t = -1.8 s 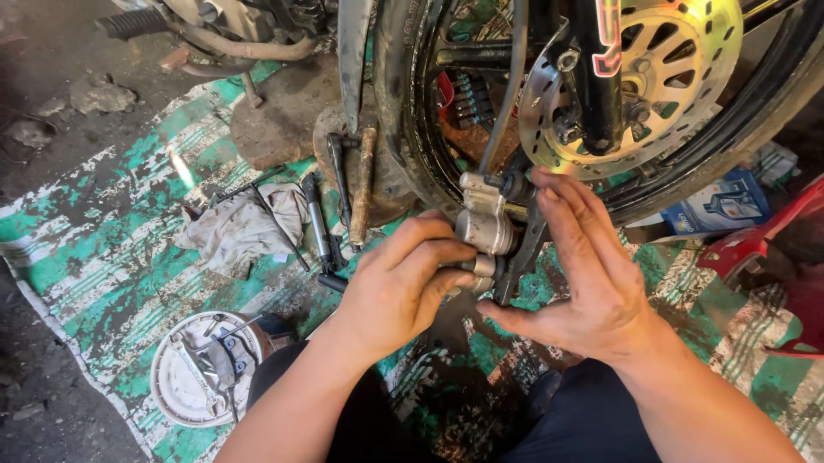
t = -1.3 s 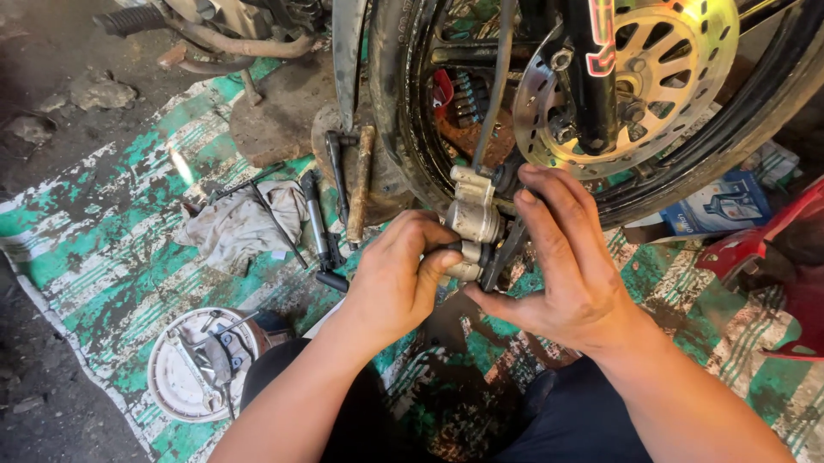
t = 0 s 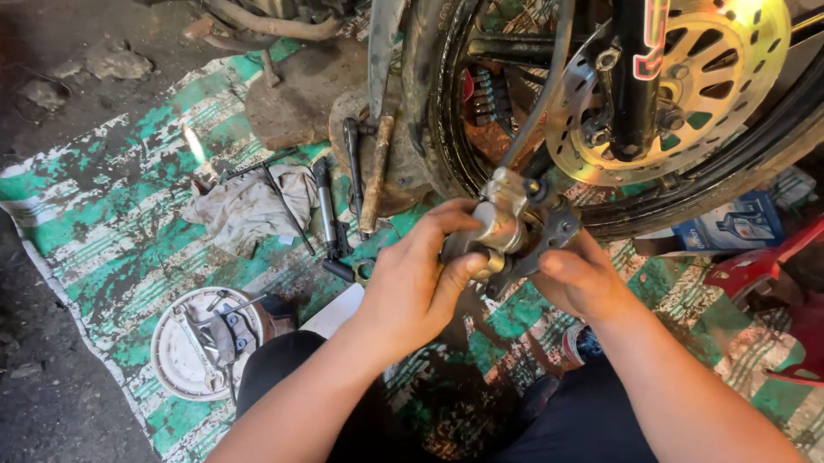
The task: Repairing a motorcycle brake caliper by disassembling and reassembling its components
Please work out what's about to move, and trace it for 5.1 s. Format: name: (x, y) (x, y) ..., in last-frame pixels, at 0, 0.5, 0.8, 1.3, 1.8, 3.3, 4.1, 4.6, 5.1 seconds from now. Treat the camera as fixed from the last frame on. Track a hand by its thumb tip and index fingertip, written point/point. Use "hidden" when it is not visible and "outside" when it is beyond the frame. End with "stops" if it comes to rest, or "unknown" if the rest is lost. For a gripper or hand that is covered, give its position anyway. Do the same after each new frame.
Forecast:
silver brake caliper body: (500, 221) (506, 228) (509, 229) (505, 229) (496, 227) (479, 226) (472, 228) (475, 230) (459, 229)
black caliper mounting bracket: (547, 235) (552, 247) (554, 249) (554, 244) (543, 245) (527, 246) (520, 253) (524, 260) (540, 263)
left hand: (482, 267)/(469, 225) (492, 279)/(502, 264) (495, 278)/(501, 265) (495, 278)/(502, 265) (498, 294)/(499, 276) (490, 246)/(494, 210) (482, 248)/(486, 222) (489, 252)/(488, 221) (468, 245)/(477, 218)
right hand: (550, 265)/(513, 210) (544, 264)/(517, 204) (547, 265)/(512, 204) (550, 267)/(517, 204) (532, 289)/(517, 201) (482, 313)/(555, 199) (473, 294)/(540, 207) (479, 296)/(545, 210) (490, 300)/(565, 208)

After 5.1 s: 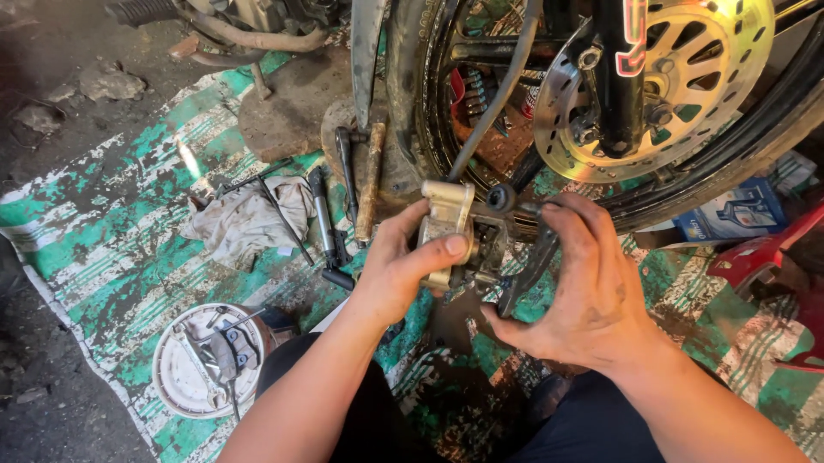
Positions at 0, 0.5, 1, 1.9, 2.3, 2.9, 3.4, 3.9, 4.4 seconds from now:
silver brake caliper body: (448, 231) (443, 230) (413, 214) (472, 221) (470, 227) stops
black caliper mounting bracket: (532, 261) (568, 272) (605, 282) (560, 271) (546, 266) (539, 261) (540, 264) (528, 267) (530, 264)
left hand: (457, 247)/(467, 218) (408, 224)/(459, 200) (364, 179)/(461, 167) (455, 227)/(462, 193) (459, 236)/(482, 210) (461, 238)/(485, 208) (471, 241)/(487, 203) (481, 243)/(488, 203) (466, 239)/(489, 212)
right hand: (484, 301)/(553, 205) (523, 350)/(580, 199) (548, 367)/(621, 215) (518, 341)/(582, 195) (509, 334)/(564, 195) (502, 329)/(553, 194) (503, 328)/(554, 198) (495, 313)/(549, 203) (493, 320)/(552, 199)

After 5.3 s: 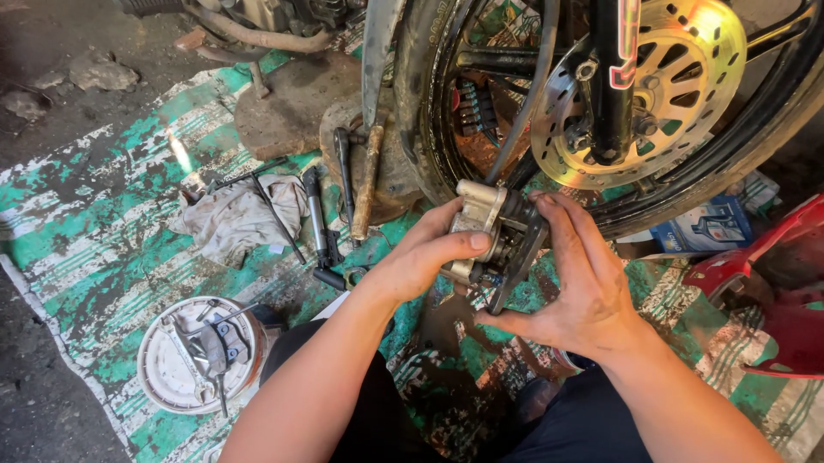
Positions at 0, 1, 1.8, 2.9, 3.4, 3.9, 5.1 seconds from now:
left hand: (475, 240)/(492, 217) (478, 232)/(496, 216) (479, 230)/(499, 219) (510, 265)/(509, 225) (481, 243)/(492, 210) (490, 246)/(497, 219) (484, 245)/(497, 222)
right hand: (478, 312)/(548, 198) (478, 326)/(540, 191) (479, 325)/(537, 189) (546, 288)/(506, 195) (498, 323)/(542, 192) (495, 324)/(535, 197) (490, 325)/(526, 199)

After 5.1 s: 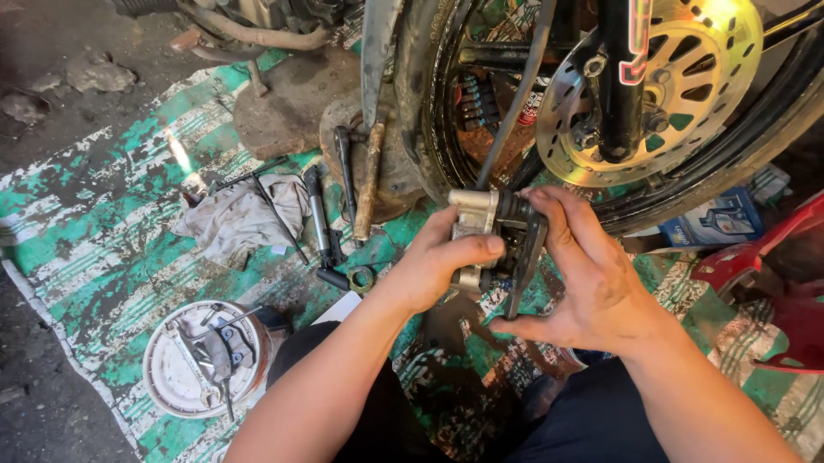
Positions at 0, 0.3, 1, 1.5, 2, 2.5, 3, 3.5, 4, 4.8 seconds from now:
silver brake caliper body: (475, 237) (470, 235) (476, 243) (477, 242) (480, 241) (482, 239) (479, 241) (489, 243) (484, 243) (493, 243)
black caliper mounting bracket: (527, 260) (523, 255) (520, 260) (511, 255) (517, 259) (512, 253) (516, 258) (518, 258) (516, 260) (524, 256)
left hand: (490, 245)/(503, 221) (481, 248)/(497, 216) (506, 276)/(503, 232) (506, 271)/(504, 233) (506, 264)/(505, 227) (505, 242)/(503, 228) (491, 248)/(502, 222) (510, 246)/(510, 229) (494, 248)/(507, 226) (508, 241)/(515, 229)
right hand: (497, 327)/(533, 197) (552, 312)/(546, 180) (538, 231)/(530, 217) (527, 221)/(520, 209) (541, 224)/(536, 215) (536, 212)/(527, 203) (540, 229)/(541, 210) (544, 226)/(535, 206) (545, 231)/(545, 214) (549, 225)/(537, 203)

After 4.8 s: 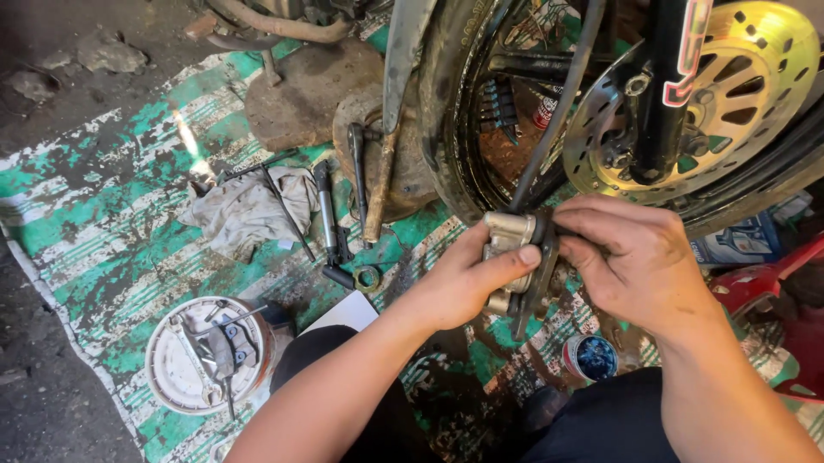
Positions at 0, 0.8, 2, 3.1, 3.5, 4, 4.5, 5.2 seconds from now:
left hand: (525, 257)/(532, 244) (504, 235)/(515, 235) (511, 251)/(520, 234) (514, 250)/(522, 235) (515, 259)/(524, 238) (512, 253)/(521, 236) (508, 252)/(519, 236) (503, 248)/(515, 234)
right hand: (570, 243)/(558, 220) (518, 314)/(541, 237) (502, 327)/(547, 228) (494, 326)/(540, 227) (502, 326)/(550, 233) (492, 344)/(557, 222) (493, 323)/(547, 229) (490, 344)/(547, 220)

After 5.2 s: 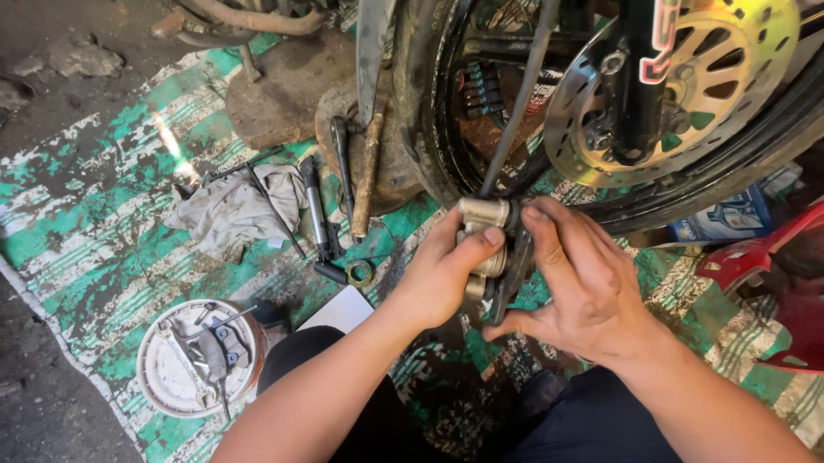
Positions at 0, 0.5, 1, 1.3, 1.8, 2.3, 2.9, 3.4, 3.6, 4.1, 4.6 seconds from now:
silver brake caliper body: (483, 244) (476, 241) (475, 247) (470, 239) (464, 225) (475, 210) (410, 189) (508, 214) hidden hidden hidden
black caliper mounting bracket: (515, 264) (511, 256) (509, 256) (500, 242) (443, 224) (466, 212) (410, 181) hidden hidden hidden hidden
gray brake pad: (211, 354) (211, 354) (211, 354) (211, 354) (211, 354) (211, 354) (211, 354) (211, 354) (211, 354) (225, 337) (244, 327)
left hand: (487, 241)/(500, 226) (484, 247)/(496, 222) (492, 254)/(498, 217) (527, 291)/(461, 191) (472, 234)/(447, 167) (479, 222)/(457, 162) (415, 211)/(398, 149) (520, 258)/(473, 169) (521, 250)/(480, 172) (536, 240)/(522, 212) (536, 253)/(522, 207)
right hand: (478, 339)/(529, 210) (486, 353)/(517, 193) (515, 286)/(519, 209) (502, 285)/(511, 204) (569, 235)/(563, 175) (595, 286)/(583, 245) (520, 390)/(509, 353) (353, 351)/(342, 334) (305, 347)/(292, 329) (260, 361)/(252, 309) (273, 336)/(261, 301)

